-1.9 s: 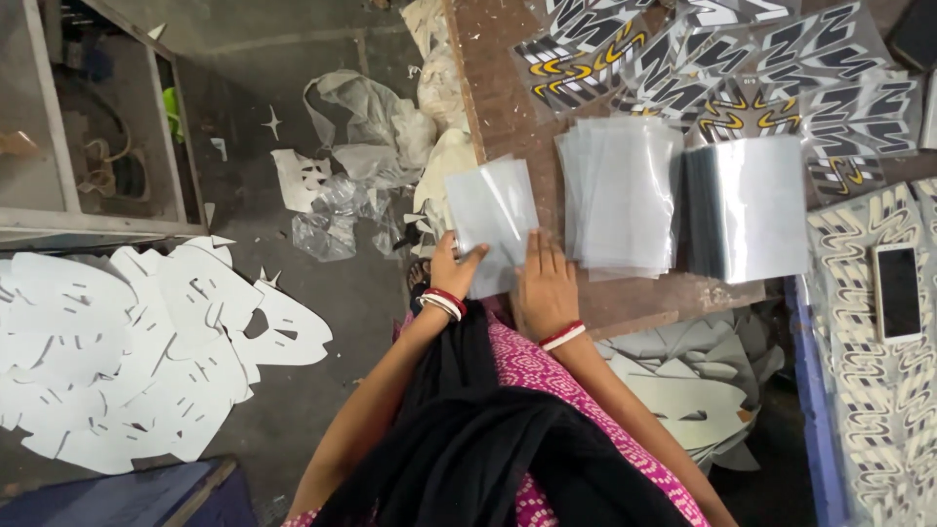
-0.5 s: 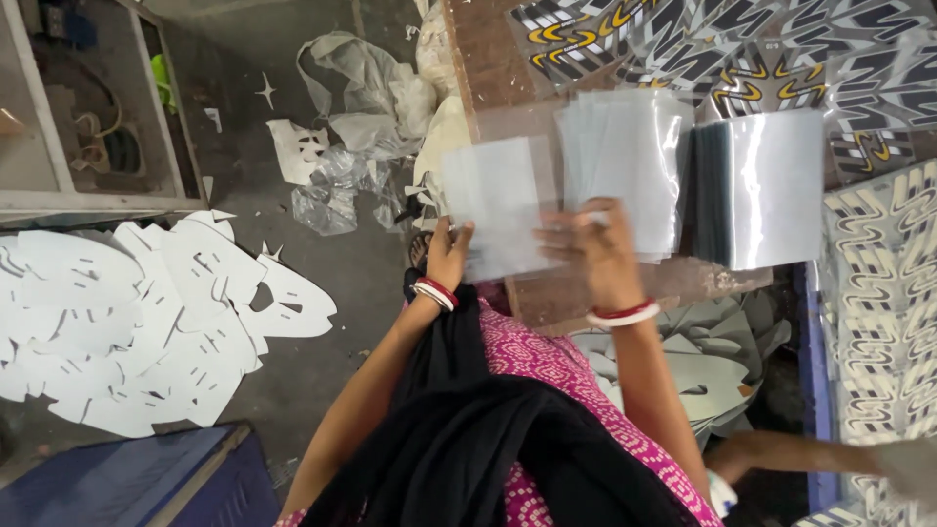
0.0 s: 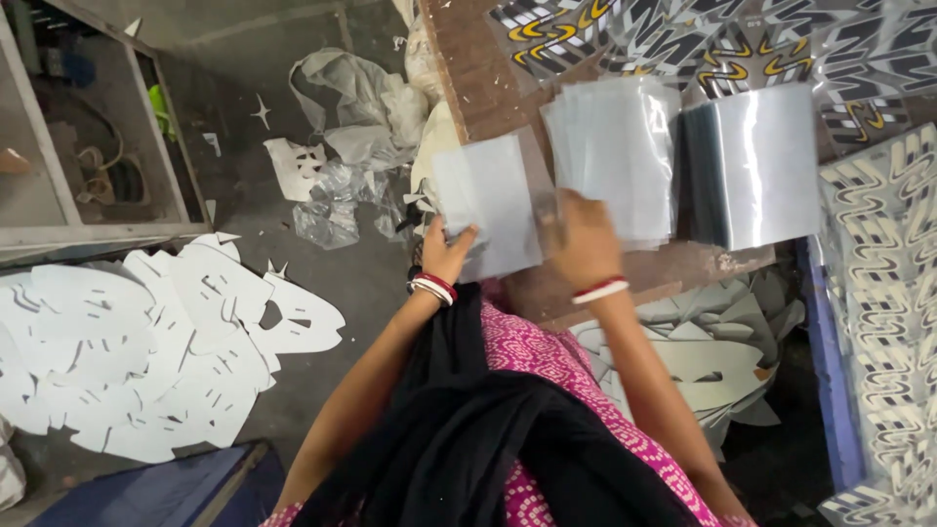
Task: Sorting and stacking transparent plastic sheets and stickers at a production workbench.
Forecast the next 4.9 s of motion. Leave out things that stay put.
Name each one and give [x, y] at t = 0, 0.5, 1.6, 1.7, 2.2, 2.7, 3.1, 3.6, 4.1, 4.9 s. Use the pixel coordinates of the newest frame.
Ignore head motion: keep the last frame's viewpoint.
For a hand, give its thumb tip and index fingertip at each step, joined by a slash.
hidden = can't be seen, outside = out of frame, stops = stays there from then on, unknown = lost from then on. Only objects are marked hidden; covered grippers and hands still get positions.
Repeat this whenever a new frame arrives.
right hand: [556, 220]/[572, 189] [582, 204]/[577, 194] [604, 207]/[608, 195] [659, 192]/[671, 180] [524, 234]/[543, 212] [596, 213]/[599, 188] [560, 231]/[570, 214] [530, 252]/[530, 248] [528, 242]/[534, 217] [522, 237]/[529, 231]

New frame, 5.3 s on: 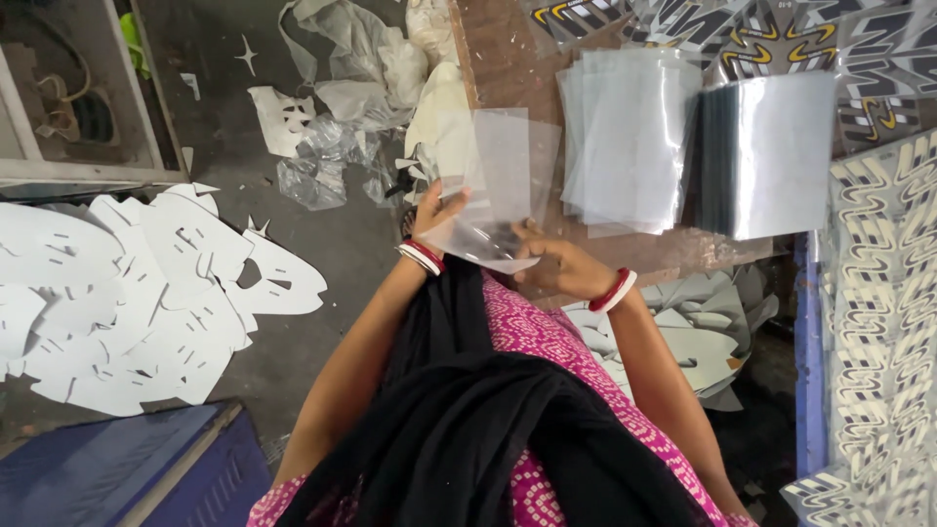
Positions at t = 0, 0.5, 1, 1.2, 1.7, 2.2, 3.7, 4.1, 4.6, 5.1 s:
thin bunch of transparent plastic sheets: [488, 183] [482, 180] [478, 185] [474, 186] [486, 191] [534, 170] hidden hidden hidden hidden
thick loose stack of transparent plastic sheets: [628, 139] [628, 139] [628, 139] [628, 139] [628, 139] [628, 139] [584, 131] [581, 131] [582, 142] [579, 151]
left hand: [459, 191]/[458, 180] [465, 192]/[462, 177] [464, 200]/[456, 183] [454, 192]/[454, 191] [468, 185]/[467, 190] [481, 182]/[464, 195] [548, 169]/[522, 133] [567, 181]/[524, 125] [546, 184]/[514, 140] [537, 185]/[516, 145]
right hand: [521, 281]/[519, 269] [672, 191]/[674, 177] [525, 223]/[544, 224] [547, 196]/[551, 187] [624, 190]/[630, 182] [614, 179]/[624, 172] [617, 153]/[644, 139] [634, 122]/[671, 122] [655, 118]/[652, 162] [647, 113]/[666, 149]

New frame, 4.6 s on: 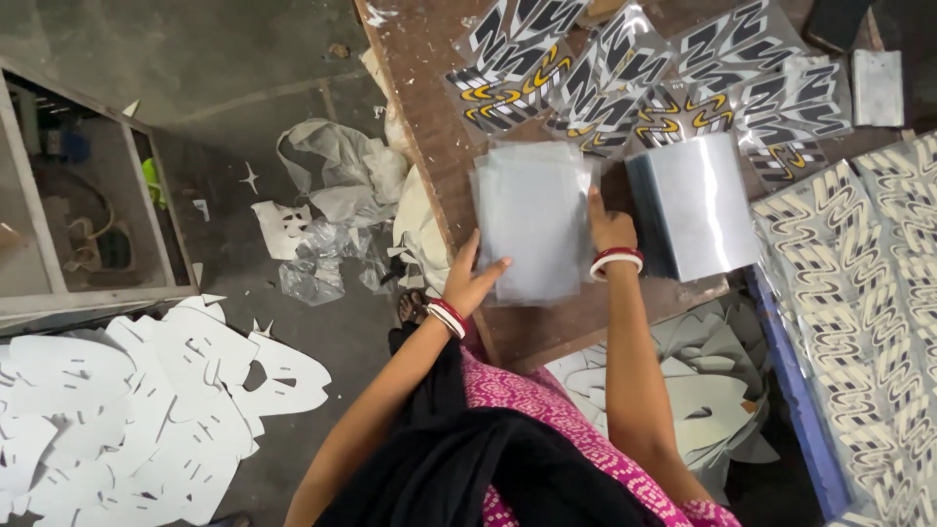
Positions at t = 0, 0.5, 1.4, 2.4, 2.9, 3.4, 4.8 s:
thick loose stack of transparent plastic sheets: [533, 221] [533, 228] [537, 220] [524, 221] [512, 213] [540, 221] [567, 230]
left hand: [508, 262]/[475, 229] [501, 264]/[479, 233] [489, 263]/[475, 226] [485, 259]/[468, 218] [480, 252]/[465, 219] [490, 261]/[481, 231] [498, 292]/[497, 276]
right hand: [590, 191]/[601, 226] [582, 189]/[610, 213] [562, 196]/[582, 209] [548, 215]/[572, 207] [526, 225]/[554, 209] [548, 237]/[581, 216] [561, 245]/[584, 193]

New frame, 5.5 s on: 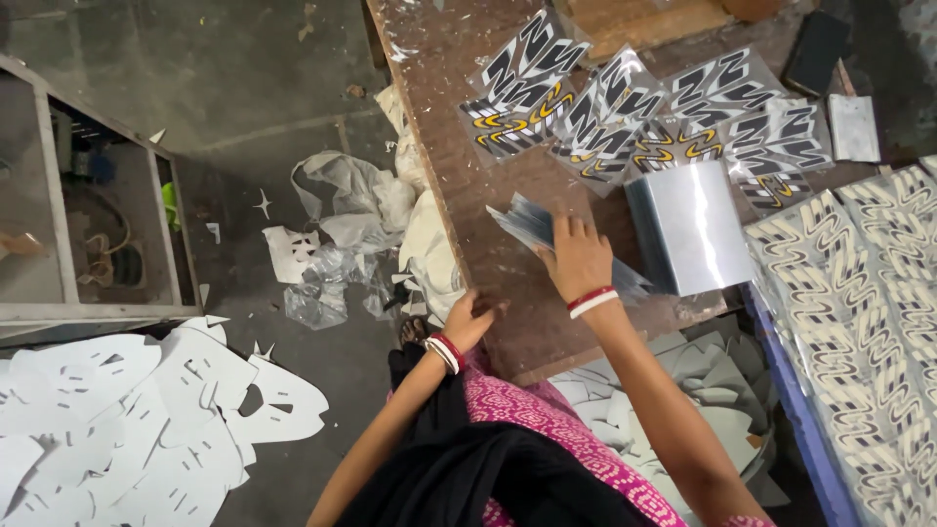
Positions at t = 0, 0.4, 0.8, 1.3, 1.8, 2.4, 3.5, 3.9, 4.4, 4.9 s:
thick loose stack of transparent plastic sheets: [562, 247] [566, 235] [536, 256] [540, 296] [554, 269] [581, 257] [576, 247] [577, 232] stops
left hand: [499, 308]/[498, 294] [491, 307]/[489, 291] [499, 301]/[495, 283] [528, 298]/[512, 267] [542, 289]/[513, 258] [585, 293]/[528, 207] [563, 263]/[530, 239] [574, 261]/[550, 226] [571, 268]/[549, 225] [559, 266]/[539, 226]
right hand: [537, 249]/[564, 196] [553, 243]/[602, 179] [540, 270]/[568, 238] [548, 307]/[565, 268] [558, 296]/[574, 263] [586, 287]/[611, 225] [564, 264]/[566, 246] [578, 267]/[583, 222] [560, 294]/[584, 172] [546, 291]/[553, 194]

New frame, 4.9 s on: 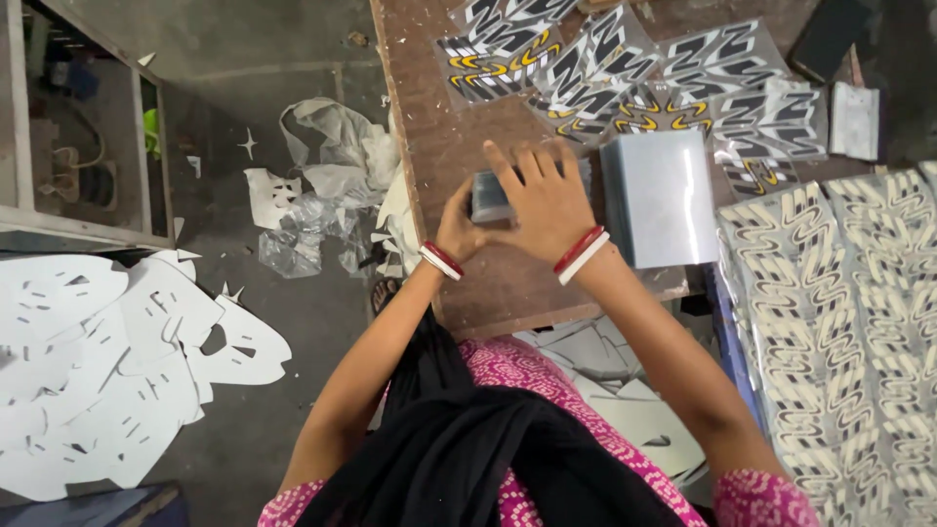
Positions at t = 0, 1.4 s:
thick loose stack of transparent plastic sheets: [527, 193] [516, 222]
left hand: [512, 229]/[497, 185] [478, 240]/[456, 202]
right hand: [482, 247]/[496, 142] [552, 243]/[567, 214]

